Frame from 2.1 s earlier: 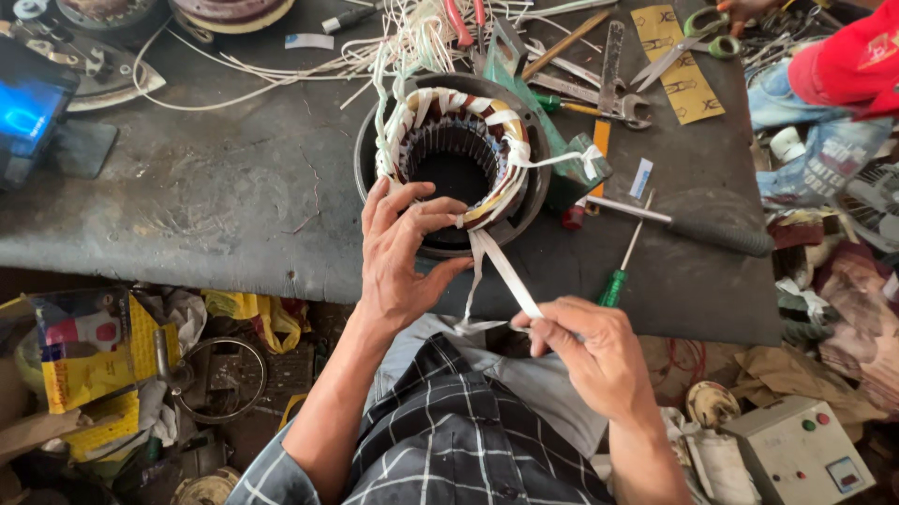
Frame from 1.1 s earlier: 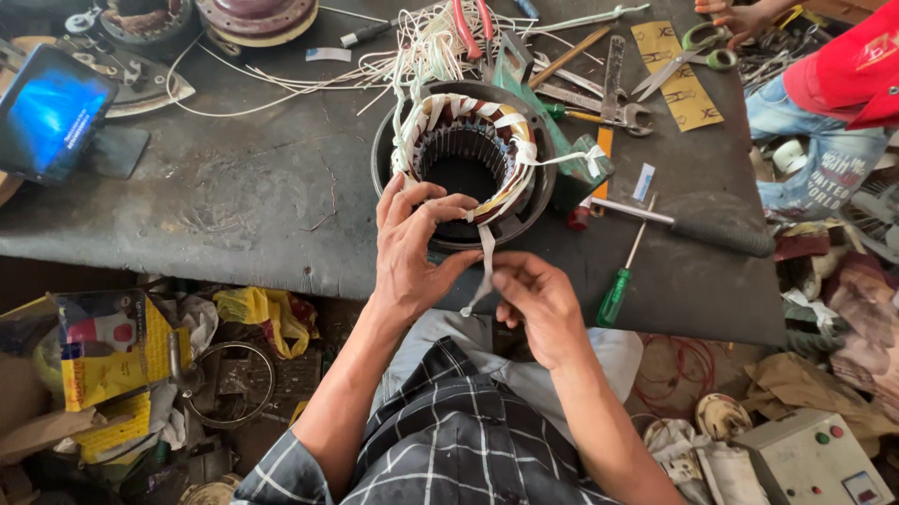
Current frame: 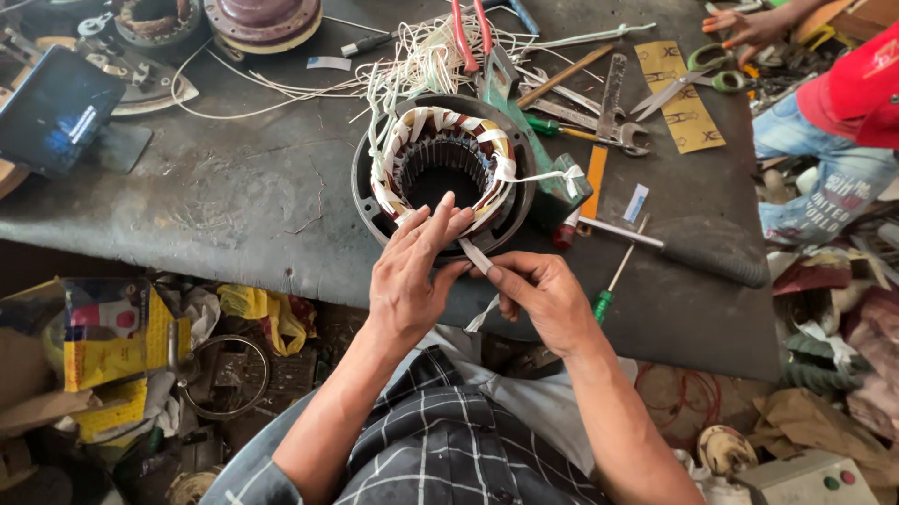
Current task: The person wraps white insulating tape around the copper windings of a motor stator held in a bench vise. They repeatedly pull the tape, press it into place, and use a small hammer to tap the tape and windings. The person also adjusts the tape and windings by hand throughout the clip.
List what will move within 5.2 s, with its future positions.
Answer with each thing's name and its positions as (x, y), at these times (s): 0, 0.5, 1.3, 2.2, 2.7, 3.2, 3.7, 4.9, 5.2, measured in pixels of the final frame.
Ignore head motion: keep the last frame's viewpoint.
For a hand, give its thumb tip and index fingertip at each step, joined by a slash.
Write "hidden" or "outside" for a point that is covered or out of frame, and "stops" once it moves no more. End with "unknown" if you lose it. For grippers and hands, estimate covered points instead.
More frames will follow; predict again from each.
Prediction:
white insulating tape strip: (479, 261) (484, 263) (483, 282) (482, 291) (485, 299) (465, 296) (462, 286) (467, 292) (467, 294)
small red-tipped hammer with black grip: (652, 243) (652, 243) (652, 243) (652, 243) (652, 243) (652, 243) (672, 233) (593, 218) (566, 231)
left hand: (465, 261)/(449, 197) (468, 264)/(452, 189) (477, 266)/(437, 188) (463, 240)/(429, 180) (466, 239)/(421, 169) (456, 267)/(441, 216) (457, 268)/(448, 239) (462, 290)/(459, 269) (462, 291)/(460, 271)
right hand: (493, 272)/(479, 276) (498, 279)/(485, 283) (488, 216)/(492, 215) (460, 198)/(468, 197) (472, 204)/(476, 205) (597, 232)/(600, 217) (673, 240)/(672, 222) (561, 257)/(544, 191) (553, 259)/(530, 187)

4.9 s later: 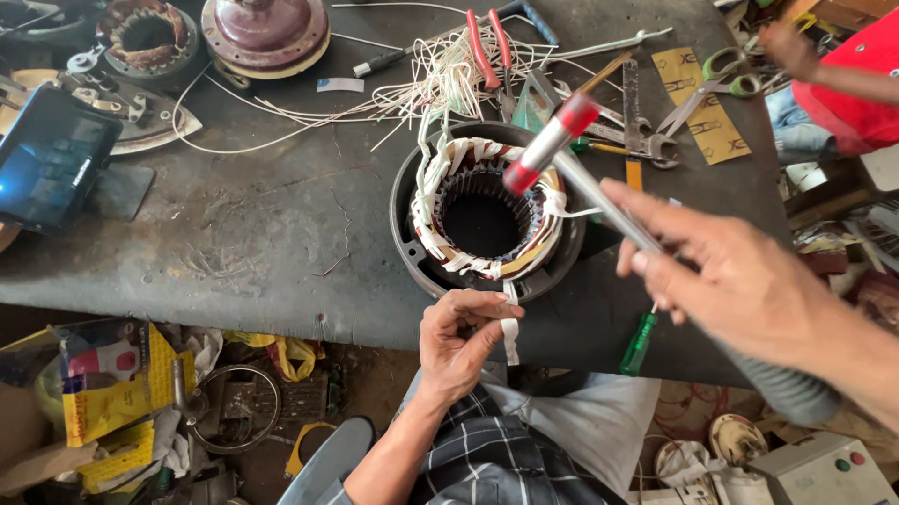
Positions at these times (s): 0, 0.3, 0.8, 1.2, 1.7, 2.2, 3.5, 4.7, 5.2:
white insulating tape strip: (510, 325) (510, 327) (510, 326) (510, 326) (509, 326) (509, 328) (520, 321) (527, 272) (553, 296)
small red-tipped hammer with black grip: (653, 250) (622, 263) (600, 267) (645, 241) (639, 294) (626, 331) (682, 287) (733, 296) (733, 296)
left hand: (504, 323)/(500, 301) (504, 323)/(500, 302) (504, 324)/(501, 305) (506, 322)/(502, 303) (504, 322)/(500, 300) (501, 323)/(500, 316) (518, 309)/(519, 299) (508, 219)/(543, 167) (511, 216)/(539, 170)
right hand: (617, 289)/(590, 219) (607, 291)/(575, 214) (586, 296)/(552, 220) (637, 247)/(602, 179) (637, 273)/(604, 216) (637, 352)/(551, 311) (675, 299)/(656, 262) (520, 275)/(531, 220) (585, 382)/(581, 303)

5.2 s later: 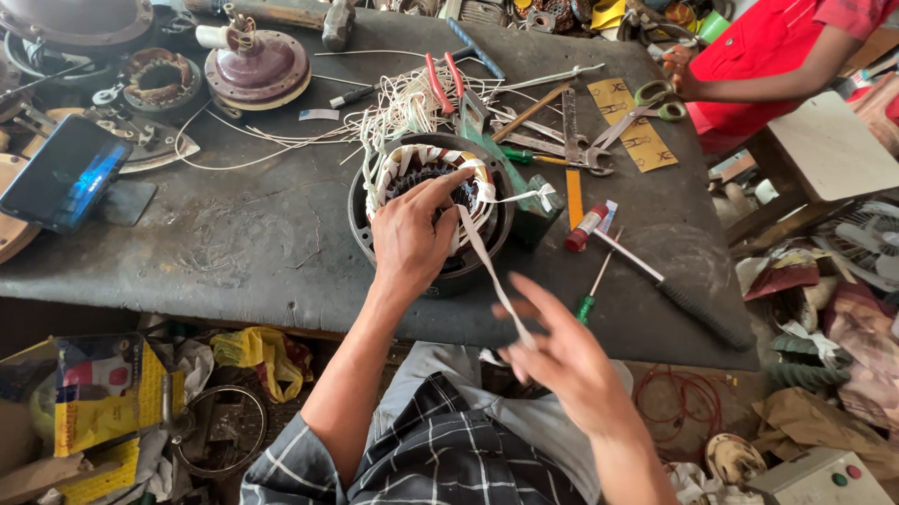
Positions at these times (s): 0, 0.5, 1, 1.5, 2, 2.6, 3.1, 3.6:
white insulating tape strip: (493, 278) (565, 325) (596, 328) (602, 335) (554, 367) (536, 421) (504, 388) (510, 367)
left hand: (450, 208)/(469, 168) (450, 210)/(466, 169) (453, 211)/(468, 172) (455, 214)/(472, 176) (454, 227)/(468, 191) (476, 303)/(491, 283) (504, 338)/(498, 292) (502, 334)/(490, 322)
right hand: (522, 351)/(519, 285) (664, 429)/(653, 412) (702, 413)/(692, 397) (726, 452)/(723, 439) (748, 474)/(739, 446) (710, 403)/(704, 388) (554, 328)/(540, 308) (542, 325)/(518, 310)

